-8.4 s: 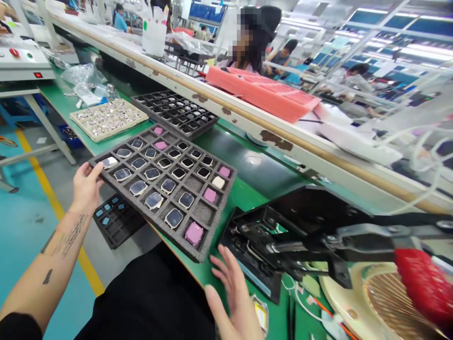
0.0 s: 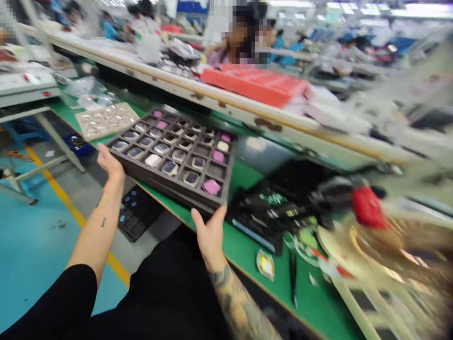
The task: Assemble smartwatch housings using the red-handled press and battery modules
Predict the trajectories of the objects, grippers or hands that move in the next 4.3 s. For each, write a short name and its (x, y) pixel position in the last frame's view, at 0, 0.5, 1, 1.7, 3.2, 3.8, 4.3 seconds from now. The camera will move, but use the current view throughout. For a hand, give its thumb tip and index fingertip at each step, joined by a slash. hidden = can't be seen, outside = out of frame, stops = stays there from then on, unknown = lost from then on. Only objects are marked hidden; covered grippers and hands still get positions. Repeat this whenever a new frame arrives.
dark foam tray of watch housings: (173, 153) (163, 151) stops
cream watch housing with yellow battery: (265, 265) (265, 265) (265, 265) (265, 265) (259, 253) (260, 255) (264, 252)
black tweezers: (294, 276) (294, 276) (289, 276) (297, 288) (287, 267) (277, 273) (277, 273)
left hand: (100, 138)/(112, 145) (209, 177)/(211, 172) (232, 154)/(222, 145) (218, 201)/(222, 191) (255, 254)/(256, 248) (255, 257)/(253, 244) (261, 255)/(257, 247)
right hand: (193, 206)/(219, 192) (290, 264)/(297, 257) (290, 282)/(288, 264) (301, 279)/(298, 272) (290, 279)/(301, 265) outside outside

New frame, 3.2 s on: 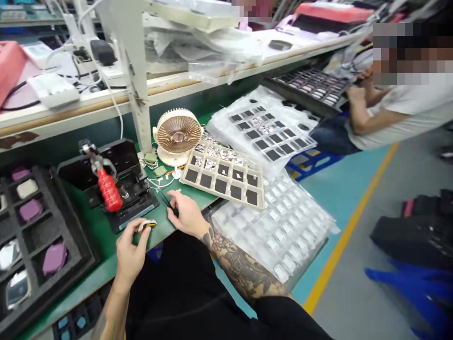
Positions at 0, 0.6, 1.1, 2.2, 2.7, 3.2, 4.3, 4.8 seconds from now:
dark foam tray of watch housings: (25, 241) (25, 241) (25, 241) (25, 241) (25, 241) (25, 241) outside outside
cream watch housing with yellow battery: (147, 225) (150, 222) (147, 222) (131, 224) (130, 227) (121, 243) hidden hidden
left hand: (147, 227)/(146, 220) (150, 226)/(144, 218) (149, 224)/(145, 219) (140, 225)/(138, 221) (137, 227)/(139, 221) (127, 239)/(132, 237) outside unknown
right hand: (170, 209)/(165, 197) (227, 173)/(222, 173) (228, 172)/(225, 174) (142, 219)/(141, 221) (141, 228)/(133, 227) (149, 225)/(139, 221) (99, 289)/(84, 246) (159, 259)/(150, 256)

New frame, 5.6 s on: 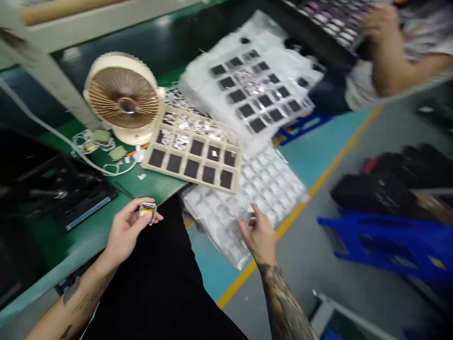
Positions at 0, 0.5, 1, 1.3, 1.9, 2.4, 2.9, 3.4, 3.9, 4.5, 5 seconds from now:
cream watch housing with yellow battery: (147, 212) (98, 219) (85, 222) (69, 224) (76, 228) (84, 228) (106, 194) (94, 212) outside outside outside
cream watch back cover: hidden (105, 214) (84, 220) (69, 222) (76, 227) (84, 227) (106, 193) (94, 211) outside outside outside
left hand: (151, 210)/(150, 199) (89, 216)/(105, 205) (82, 228)/(85, 215) (72, 225)/(73, 216) (82, 228)/(75, 224) (90, 233)/(76, 224) (84, 202)/(89, 191) (84, 217)/(85, 197) outside outside outside
right hand: (241, 218)/(247, 206) (111, 219)/(103, 215) (91, 217)/(86, 215) (76, 218)/(63, 216) unknown

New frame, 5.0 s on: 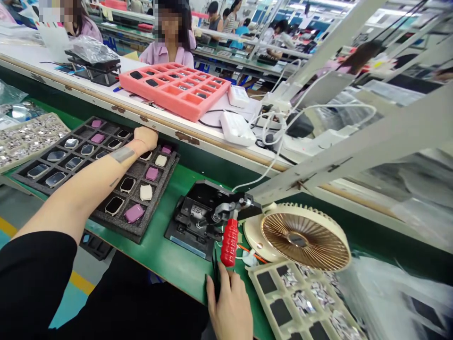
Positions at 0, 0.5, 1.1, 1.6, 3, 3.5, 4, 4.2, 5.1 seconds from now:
cream watch housing with yellow battery: (150, 142) (149, 142) (187, 260) (195, 262) (197, 261) (197, 262) (194, 260) (195, 262) (201, 265)
black tweezers: (215, 269) (236, 314) (243, 293) (211, 295) (236, 305) (235, 304) (233, 302) (235, 283) outside
left hand: (167, 145)/(159, 141) (156, 145)/(151, 145) (190, 263)/(191, 250) (197, 273)/(200, 252) (203, 264)/(205, 258) (204, 264)/(204, 257) (200, 264)/(201, 252) (199, 267)/(203, 254) (207, 267)/(205, 257)
right hand: (212, 277)/(218, 264) (238, 319)/(226, 309) (229, 293)/(227, 286) (199, 277)/(201, 266) (211, 283)/(214, 274) (212, 280)/(214, 273) (211, 280)/(213, 274) (217, 273)/(215, 270) outside

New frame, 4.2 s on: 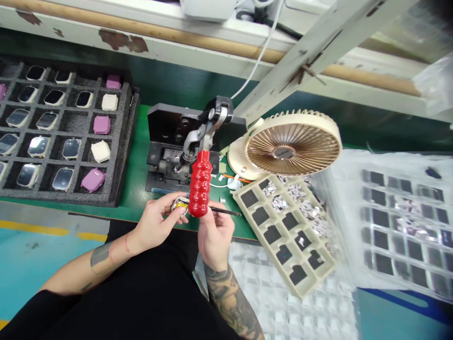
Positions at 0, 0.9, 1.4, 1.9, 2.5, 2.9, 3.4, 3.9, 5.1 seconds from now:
cream watch housing with yellow battery: (180, 205) (188, 204) (188, 212) (189, 213) (207, 215) (204, 214) (223, 232) (239, 250) (215, 224)
black tweezers: (221, 211) outside (222, 212) (206, 202) (206, 202) (206, 202) (206, 202) (206, 202) hidden
left hand: (184, 208)/(188, 195) (194, 204)/(192, 196) (191, 212)/(190, 207) (192, 214)/(189, 207) (213, 220)/(212, 219) (211, 221)/(203, 224) (231, 235)/(220, 236) (245, 259)/(234, 260) (222, 235)/(216, 213)
right hand: (203, 208)/(201, 205) (446, 322)/(400, 317) (222, 220)/(214, 212) (278, 190)/(278, 184) (233, 211)/(232, 211) (211, 219)/(211, 214) (219, 239)/(235, 224) (237, 261)/(252, 254) (248, 259)/(251, 255)

